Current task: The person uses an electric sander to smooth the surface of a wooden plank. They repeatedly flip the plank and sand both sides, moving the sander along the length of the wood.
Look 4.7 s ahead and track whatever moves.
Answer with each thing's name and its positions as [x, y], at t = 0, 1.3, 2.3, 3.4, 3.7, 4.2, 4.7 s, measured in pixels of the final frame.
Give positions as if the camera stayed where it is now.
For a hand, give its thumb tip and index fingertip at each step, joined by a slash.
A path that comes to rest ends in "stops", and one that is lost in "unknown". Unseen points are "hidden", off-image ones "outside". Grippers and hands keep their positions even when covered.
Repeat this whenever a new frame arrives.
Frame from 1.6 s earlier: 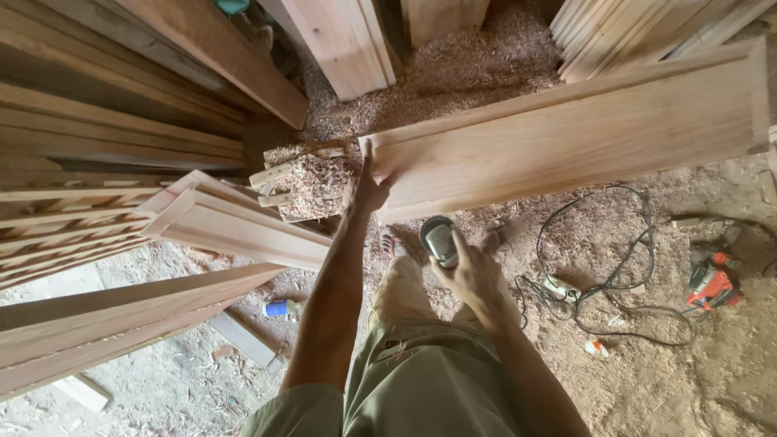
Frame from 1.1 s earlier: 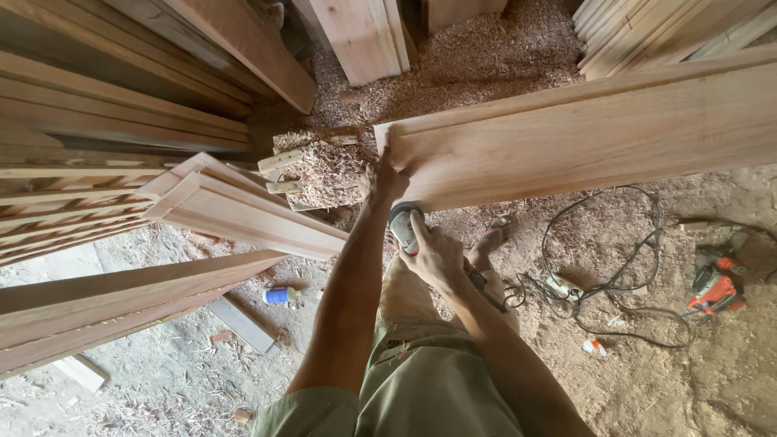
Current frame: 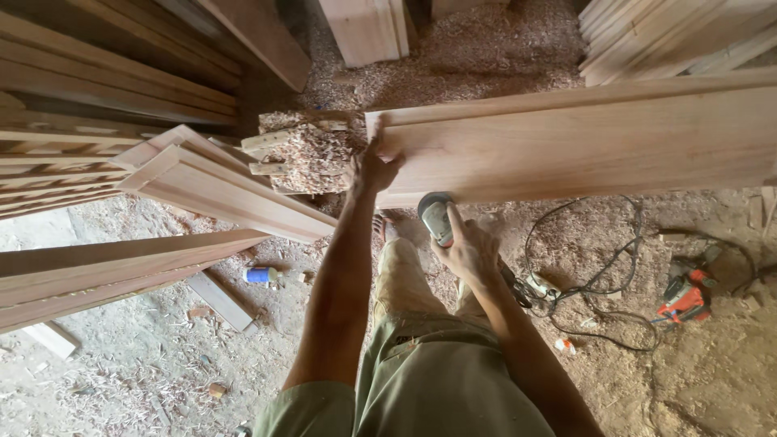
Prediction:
bevelled wooden panel: [571, 142] [590, 142] [573, 163] [568, 163] [573, 162] [579, 165] [587, 157]
orange electric disc sander: [442, 226] [498, 225] [756, 249] outside outside [671, 247] [610, 238]
left hand: [405, 155]/[375, 115] [419, 158]/[394, 121] [548, 171]/[499, 128] [548, 175]/[493, 129] [551, 173]/[499, 123] [535, 174]/[500, 133] [496, 172]/[485, 137]
right hand: [433, 240]/[451, 202] [485, 239]/[510, 201] [737, 261]/outside outside [758, 258]/outside [656, 259]/[689, 226] [598, 252]/[627, 216]

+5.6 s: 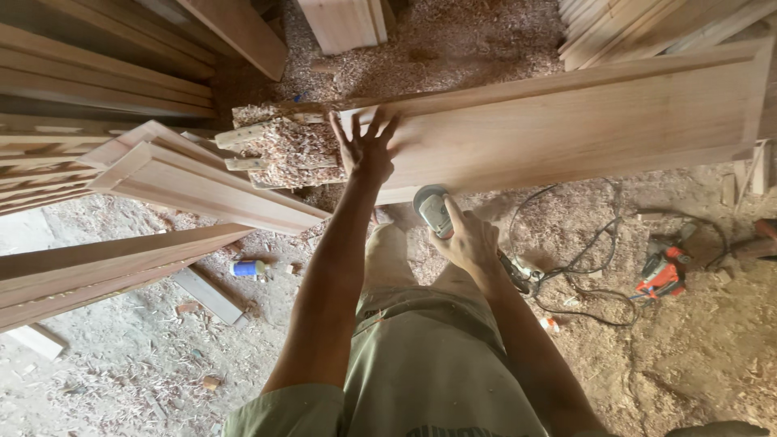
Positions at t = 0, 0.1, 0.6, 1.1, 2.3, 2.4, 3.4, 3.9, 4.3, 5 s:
bevelled wooden panel: [552, 130] [553, 130] [558, 124] [480, 80] [469, 113] [475, 113] [477, 120] [483, 121] [483, 116] [472, 98]
orange electric disc sander: [438, 217] [423, 217] [472, 237] [620, 255] [474, 270] [472, 269] [488, 269] [469, 273] [489, 272] [570, 278]
left hand: [389, 158]/[397, 115] [385, 162]/[396, 114] [388, 172]/[383, 125] [459, 239]/[449, 234] [467, 209]/[431, 169] [467, 210]/[434, 168] [474, 212]/[434, 169] [477, 210]/[446, 169] [468, 209]/[450, 168] [462, 206]/[447, 189]
right hand: [433, 233]/[449, 196] [418, 233]/[432, 198] [457, 244]/[481, 220] [603, 260]/[640, 242] [468, 283]/[484, 247] [467, 284]/[482, 247] [479, 283]/[500, 250] [463, 291]/[476, 253] [482, 285]/[499, 253] [556, 285]/[584, 267]

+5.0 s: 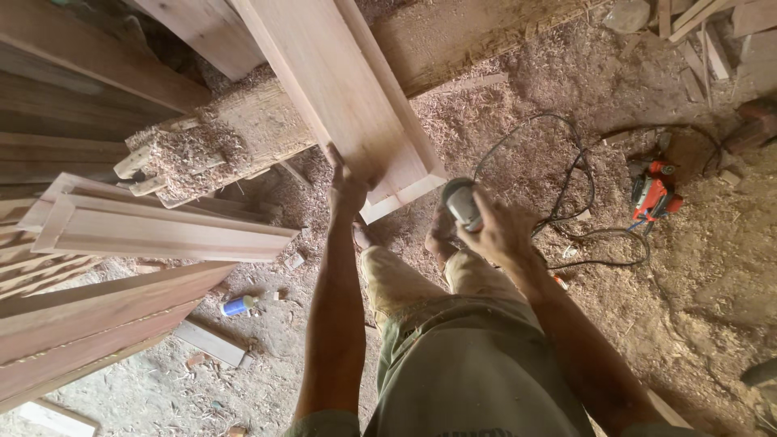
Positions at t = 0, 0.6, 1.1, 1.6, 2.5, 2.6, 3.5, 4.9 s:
bevelled wooden panel: [328, 75] [330, 75] [328, 73] [324, 73] [326, 74] [327, 76] [395, 102] [379, 95]
orange electric disc sander: [466, 210] [481, 205] [429, 215] [464, 209] [395, 231] [383, 240] [650, 233] [624, 179]
left hand: [363, 180]/[347, 170] [355, 190]/[360, 195] [372, 178]/[359, 196] [357, 189]/[358, 192] [371, 177]/[330, 149] [370, 180]/[335, 151] [429, 147]/[446, 149] [391, 140]/[400, 136]
right hand: [459, 223]/[472, 194] [471, 223]/[490, 186] [431, 237]/[434, 196] [457, 229]/[472, 192] [397, 251]/[396, 211] [389, 261]/[383, 220] [622, 237]/[655, 226] [596, 184]/[632, 172]

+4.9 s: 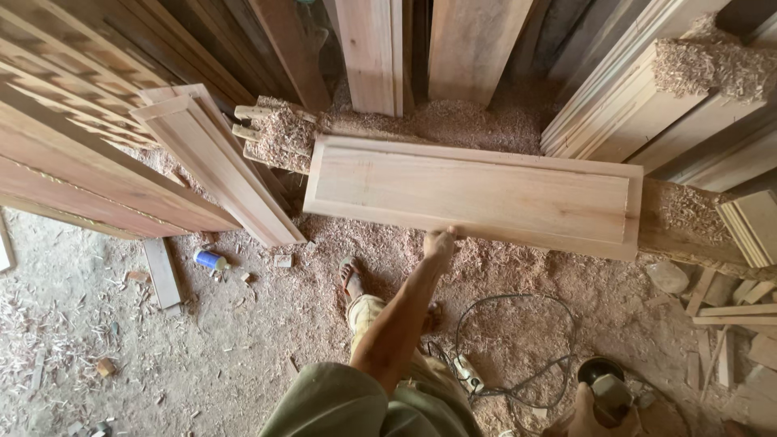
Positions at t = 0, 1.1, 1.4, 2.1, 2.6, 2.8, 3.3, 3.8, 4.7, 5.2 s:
bevelled wooden panel: [474, 194] [470, 169] [470, 163] [466, 170] [467, 178] [470, 176] [478, 175] [481, 188] [481, 181] [496, 207]
orange electric disc sander: [609, 396] [405, 262] [329, 214] [364, 217] [464, 249] [422, 240] [347, 223] [312, 220] [432, 241] [556, 298]
left hand: [450, 227]/[458, 229] [326, 147]/[309, 127] [356, 170]/[360, 132] [366, 175]/[347, 128] [354, 173]/[341, 124] [353, 173]/[336, 124] [355, 173]/[347, 130] [366, 158]/[360, 137] [413, 168]/[377, 129] [476, 201]/[450, 159]
right hand: [586, 382]/[618, 395] [391, 266]/[417, 247] [318, 225]/[344, 197] [355, 227]/[379, 203] [449, 255]/[479, 240] [410, 248]/[438, 227] [337, 240]/[363, 207] [300, 225]/[323, 190] [420, 256]/[447, 227] [541, 310]/[574, 284]

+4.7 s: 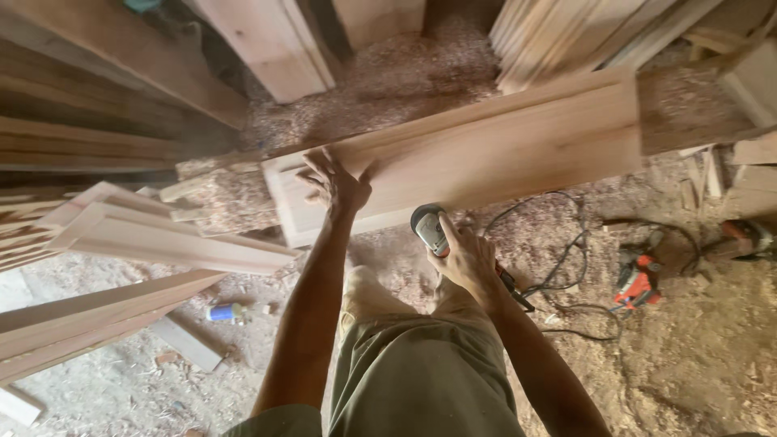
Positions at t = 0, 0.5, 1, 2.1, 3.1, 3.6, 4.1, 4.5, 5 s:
bevelled wooden panel: [455, 155] [487, 174] [507, 178] [512, 180] [495, 166] [466, 151] stops
orange electric disc sander: [436, 233] [572, 225] [657, 218] [629, 216] [497, 237] [373, 247] [456, 245] [548, 246] [619, 271]
left hand: [378, 166]/[322, 145] [456, 170]/[410, 140] [456, 179]/[410, 145] [454, 179]/[397, 148] [391, 180]/[343, 155] [343, 182]/[331, 155] [382, 294]/[382, 302] [496, 289]/[500, 296] [545, 291]/[538, 287]
right hand: [431, 253]/[443, 213] [563, 243]/[583, 205] [640, 230]/[674, 202] [615, 232]/[646, 201] [491, 257]/[509, 217] [372, 268]/[381, 228] [441, 231]/[470, 207] [599, 209]/[590, 204] [680, 245]/[666, 241]

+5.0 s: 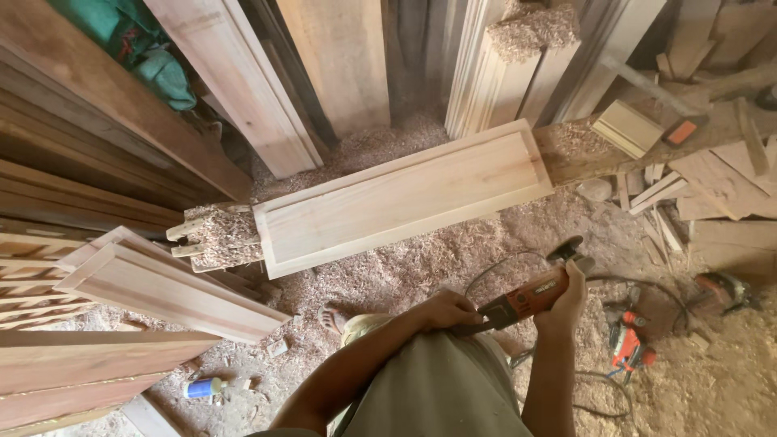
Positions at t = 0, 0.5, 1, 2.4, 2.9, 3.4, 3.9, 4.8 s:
bevelled wooden panel: [404, 198] [405, 195] [400, 202] [284, 225] [256, 172] [243, 104] [236, 75] [236, 75]
orange electric disc sander: [534, 295] [549, 283] [536, 264] [522, 250] [530, 258] [461, 187] [465, 207] [429, 253]
left hand: [477, 319]/[475, 319] [273, 253]/[285, 264] [268, 248]/[273, 263] [288, 275]/[290, 262] [255, 159]/[256, 160] [213, 43]/[228, 61] [304, 117]/[320, 129] [290, 324]/[291, 330]
right hand: [570, 264]/[565, 264] [583, 252]/[575, 253] [576, 231]/[568, 234] [548, 211]/[543, 211] [560, 230]/[555, 233] [487, 153]/[484, 160] [486, 171]/[489, 172] [435, 223]/[435, 217]

